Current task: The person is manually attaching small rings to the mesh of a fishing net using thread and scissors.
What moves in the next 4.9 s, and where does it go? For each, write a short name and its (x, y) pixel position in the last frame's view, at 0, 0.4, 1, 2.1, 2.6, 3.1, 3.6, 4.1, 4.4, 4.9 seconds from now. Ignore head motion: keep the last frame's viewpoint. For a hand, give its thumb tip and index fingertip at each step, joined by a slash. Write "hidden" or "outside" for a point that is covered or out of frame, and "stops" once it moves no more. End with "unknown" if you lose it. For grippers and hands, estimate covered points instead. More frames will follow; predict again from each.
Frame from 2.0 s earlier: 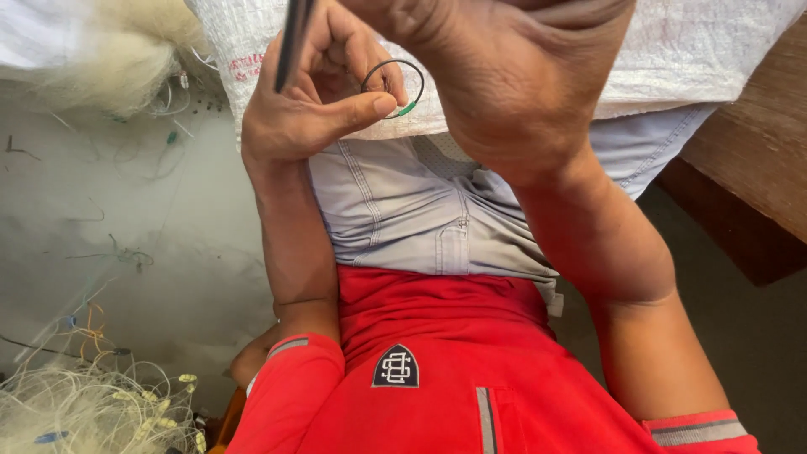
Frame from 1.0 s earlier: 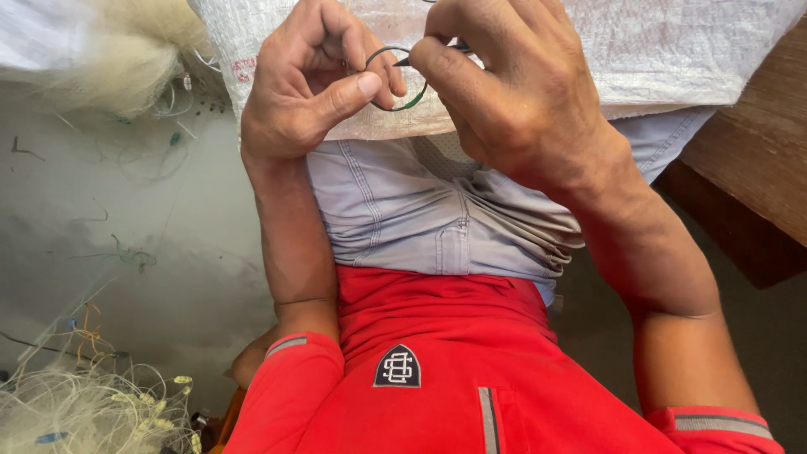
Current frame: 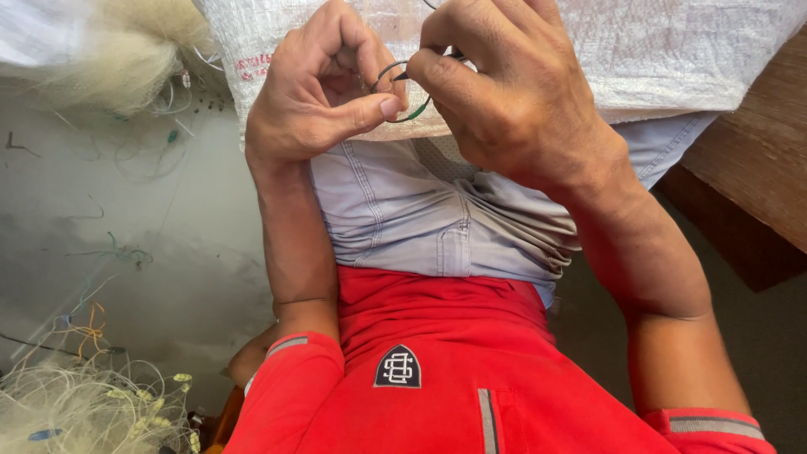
black ring with green binding: (402, 91) (405, 93) (379, 116) (367, 54) (364, 73) (341, 35) (350, 60) (354, 57) (355, 55) (361, 61)
black netting needle: (431, 64) (413, 85) (435, 104) (489, 70) (440, 68) (430, 68) (421, 93) (439, 87) (448, 78) (458, 53)
left hand: (396, 108)/(367, 71) (399, 110)/(368, 74) (378, 125)/(346, 115) (347, 61)/(308, 53) (345, 71)/(308, 62) (339, 63)/(303, 63) (340, 74)/(307, 63) (350, 83)/(319, 69) (352, 82)/(322, 69) (356, 84)/(329, 68)
right hand: (422, 66)/(422, 74) (426, 80)/(423, 84) (401, 132)/(372, 135) (536, 60)/(524, 32) (446, 85)/(429, 57) (392, 73)/(385, 49) (382, 110)/(374, 109) (394, 104)/(391, 98) (401, 98)/(394, 91) (418, 81)/(414, 78)

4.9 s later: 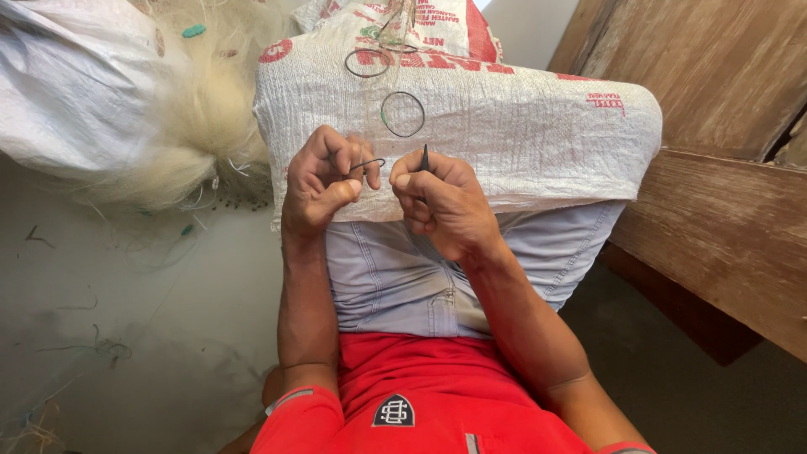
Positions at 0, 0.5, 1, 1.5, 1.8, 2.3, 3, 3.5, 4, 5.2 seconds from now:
black ring with green binding: (364, 169) (366, 160) (373, 173) (378, 168) (389, 173) (375, 165) (369, 176) (368, 176) (367, 179) (349, 162)
black netting needle: (425, 165) (346, 236) (240, 330) (305, 364) (282, 324) (335, 260) (396, 186) (395, 186) (389, 189) (407, 195)
left hand: (361, 183)/(344, 173) (353, 180)/(361, 182) (326, 196)/(360, 215) (350, 178)/(365, 206) (385, 205)/(376, 215) (366, 183)/(362, 199) (359, 177)/(357, 197) (361, 177)/(359, 195) (360, 182)/(356, 197) (335, 170)/(341, 182)
right hand: (401, 180)/(398, 179) (402, 269)/(370, 234) (241, 329)/(213, 323) (289, 370)/(279, 368) (279, 336)/(259, 334) (422, 214)/(408, 196) (410, 183)/(393, 181) (411, 181)/(395, 183) (398, 182)/(385, 179) (349, 263)/(335, 264)

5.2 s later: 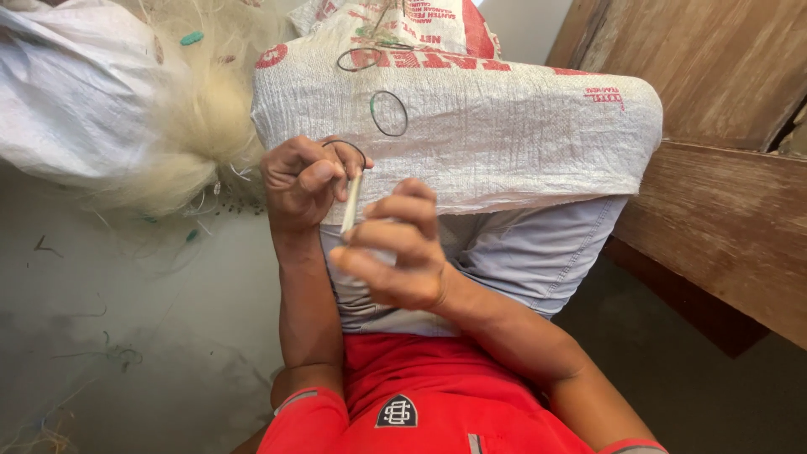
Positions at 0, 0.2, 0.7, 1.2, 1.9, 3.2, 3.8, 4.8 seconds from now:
black ring with green binding: (343, 158) (341, 150) (339, 151) (334, 149) (332, 149) (327, 125) (323, 116) (341, 154)
black netting needle: (400, 188) (403, 189) (375, 167) (381, 158) (356, 159) (348, 140) hidden (408, 169)
left hand: (329, 166)/(335, 178) (325, 163)/(334, 175) (319, 166)/(332, 174) (325, 167)/(335, 168) (322, 171)/(333, 169) (327, 159)/(326, 142) (305, 141)/(321, 118) (342, 165)/(331, 166)
right hand: (342, 258)/(329, 260) (390, 197)/(379, 192) (379, 165)/(371, 153) (378, 158)/(367, 170) (366, 152)/(358, 156) (331, 155)/(321, 130) (368, 196)/(358, 192) (376, 161)/(372, 151)

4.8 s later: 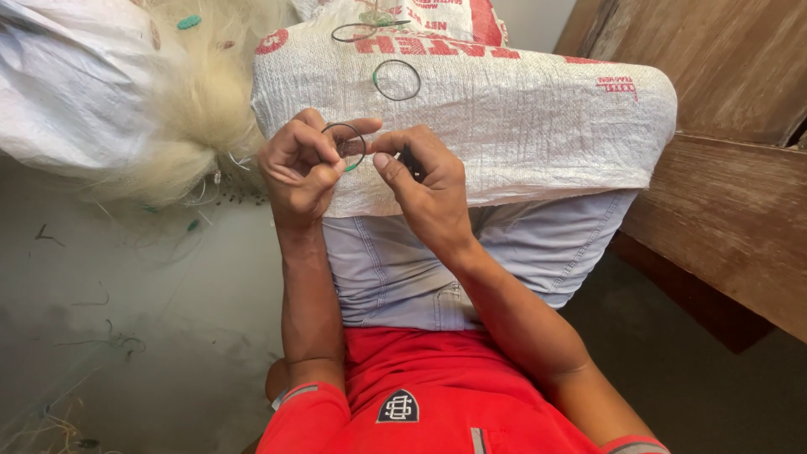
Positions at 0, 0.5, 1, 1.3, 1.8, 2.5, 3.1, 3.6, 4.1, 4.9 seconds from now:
black ring with green binding: (343, 148) (330, 131) (374, 137) (361, 129) (362, 138) (374, 144) (379, 154) stops
black netting needle: (411, 164) (394, 172) (436, 194) (435, 180) (422, 185) (435, 194) (443, 193) (442, 199) (464, 200) (464, 193)
black ring with green binding: (397, 79) (397, 79) (447, 125) (442, 122) (435, 100) stops
left hand: (343, 159)/(332, 160) (329, 143)/(307, 114) (357, 139)/(376, 122) (355, 134)/(356, 123) (360, 144)/(361, 135) (384, 154)/(369, 138) (388, 165)/(379, 147) (389, 167)/(380, 150) (385, 174)/(382, 156) (386, 166)/(382, 158)
right hand: (378, 156)/(374, 145) (384, 123)/(373, 120) (430, 162)/(430, 161) (425, 153)/(425, 152) (409, 159)/(404, 154) (399, 186)/(397, 172) (412, 185)/(407, 180) (409, 196)/(399, 187) (427, 197)/(420, 190) (430, 195)/(424, 192)

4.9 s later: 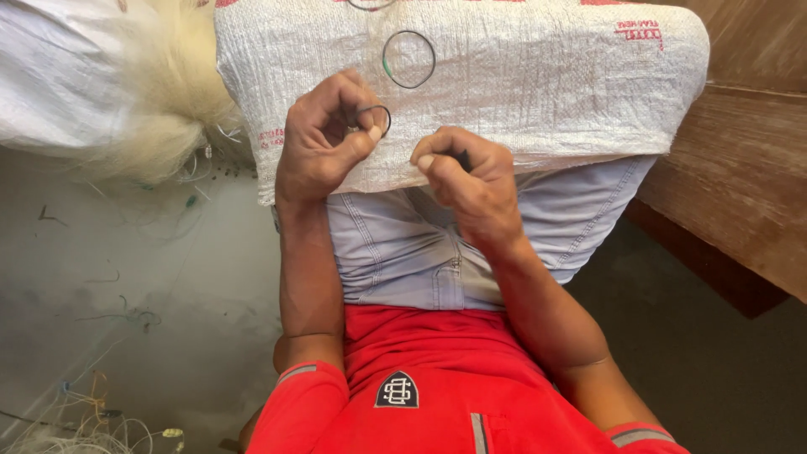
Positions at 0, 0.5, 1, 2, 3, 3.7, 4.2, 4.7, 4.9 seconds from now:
black ring with green binding: (371, 124) (353, 103) (355, 110) (339, 99) (369, 121) (373, 99) (389, 108) stops
black netting needle: (463, 161) (528, 138) (529, 220) (640, 307) (444, 211) stops
small black-handled scissors: hidden hidden hidden hidden hidden hidden hidden (532, 312) (417, 262)
left hand: (375, 134)/(368, 125) (372, 121)/(342, 111) (377, 119)/(340, 118) (345, 117)/(325, 96) (394, 137)/(363, 126) (384, 114)/(365, 100) (390, 130)/(382, 98) (395, 123)/(390, 103) (392, 117)/(388, 97)
right hand: (426, 164)/(418, 162) (518, 138)/(512, 91) (525, 228)/(522, 196) (649, 309)/(650, 296) (471, 217)/(463, 198) (723, 203)/(774, 190) (755, 207)/(785, 200) (538, 326)/(541, 265) (416, 288)/(411, 225)

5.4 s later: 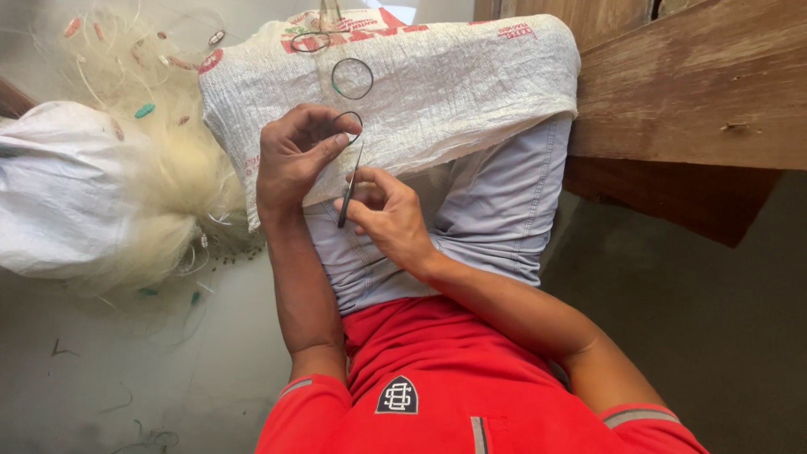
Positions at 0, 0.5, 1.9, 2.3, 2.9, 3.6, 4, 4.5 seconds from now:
black ring with green binding: (345, 127) (346, 131) (340, 132) (324, 121) (327, 119) (289, 137) (327, 137) (323, 152)
small black-handled scissors: (349, 189) (347, 180) (367, 208) (615, 213) hidden hidden hidden hidden
black ring with green binding: (352, 78) (352, 78) (352, 78) (352, 78) (352, 78) (352, 78) (373, 70) (397, 115)
left hand: (350, 139)/(345, 122) (350, 138)/(345, 124) (345, 135)/(339, 124) (308, 122)/(316, 113) (297, 108)/(316, 112) (256, 102)/(269, 124) (293, 119)/(296, 140) (295, 119)/(296, 101)
right hand: (336, 204)/(345, 179) (334, 191)/(347, 171) (356, 208)/(366, 180) (603, 219)/(622, 202) (661, 153)/(669, 145) (348, 88)/(318, 121) (367, 99)/(361, 94) (392, 141)/(389, 139)

